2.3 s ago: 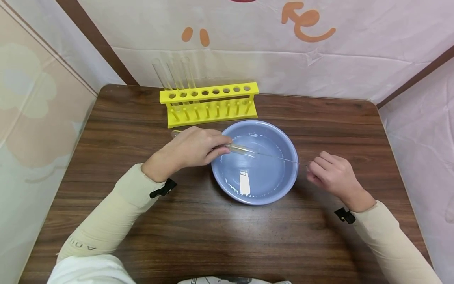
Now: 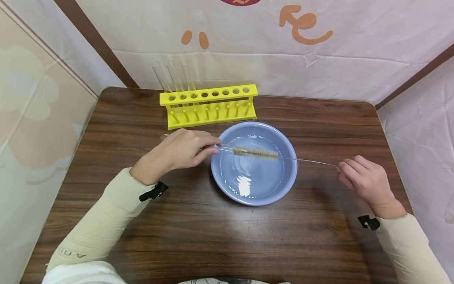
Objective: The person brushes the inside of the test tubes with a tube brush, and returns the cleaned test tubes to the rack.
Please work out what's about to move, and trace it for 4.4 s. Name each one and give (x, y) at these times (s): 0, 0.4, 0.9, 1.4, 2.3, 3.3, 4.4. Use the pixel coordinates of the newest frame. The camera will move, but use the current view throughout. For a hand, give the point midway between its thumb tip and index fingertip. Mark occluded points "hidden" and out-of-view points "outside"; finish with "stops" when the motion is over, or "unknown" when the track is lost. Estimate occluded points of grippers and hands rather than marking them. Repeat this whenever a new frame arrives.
clear glass test tube: (205, 145) (203, 144) (200, 142) (203, 143) (215, 148) (222, 149) (212, 146)
wire-handled tube brush: (287, 158) (286, 160) (282, 157) (266, 155) (241, 154) (236, 153) (254, 154)
left hand: (211, 148) (210, 147) (209, 146) (212, 146) (224, 152) (231, 154) (219, 149)
right hand: (331, 166) (329, 181) (327, 178) (310, 175) (282, 174) (279, 166) (300, 167)

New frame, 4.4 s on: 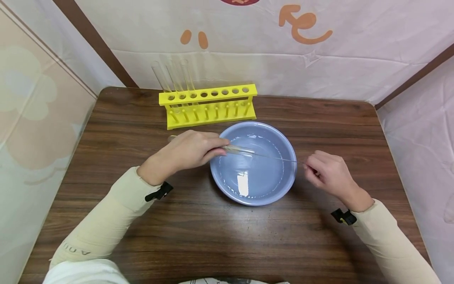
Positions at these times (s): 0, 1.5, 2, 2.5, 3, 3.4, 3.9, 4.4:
clear glass test tube: (211, 146) (195, 143) (194, 143) (193, 139) (196, 132) (197, 109) (200, 84) (197, 67)
wire-handled tube brush: (254, 154) (280, 159) (284, 152) (291, 159) (288, 166) (286, 166) (285, 166) (282, 166)
left hand: (219, 149) (202, 147) (202, 145) (198, 142) (200, 131) (197, 108) (196, 83) (192, 68)
right hand: (299, 167) (326, 176) (324, 161) (329, 162) (324, 168) (321, 171) (318, 171) (316, 171)

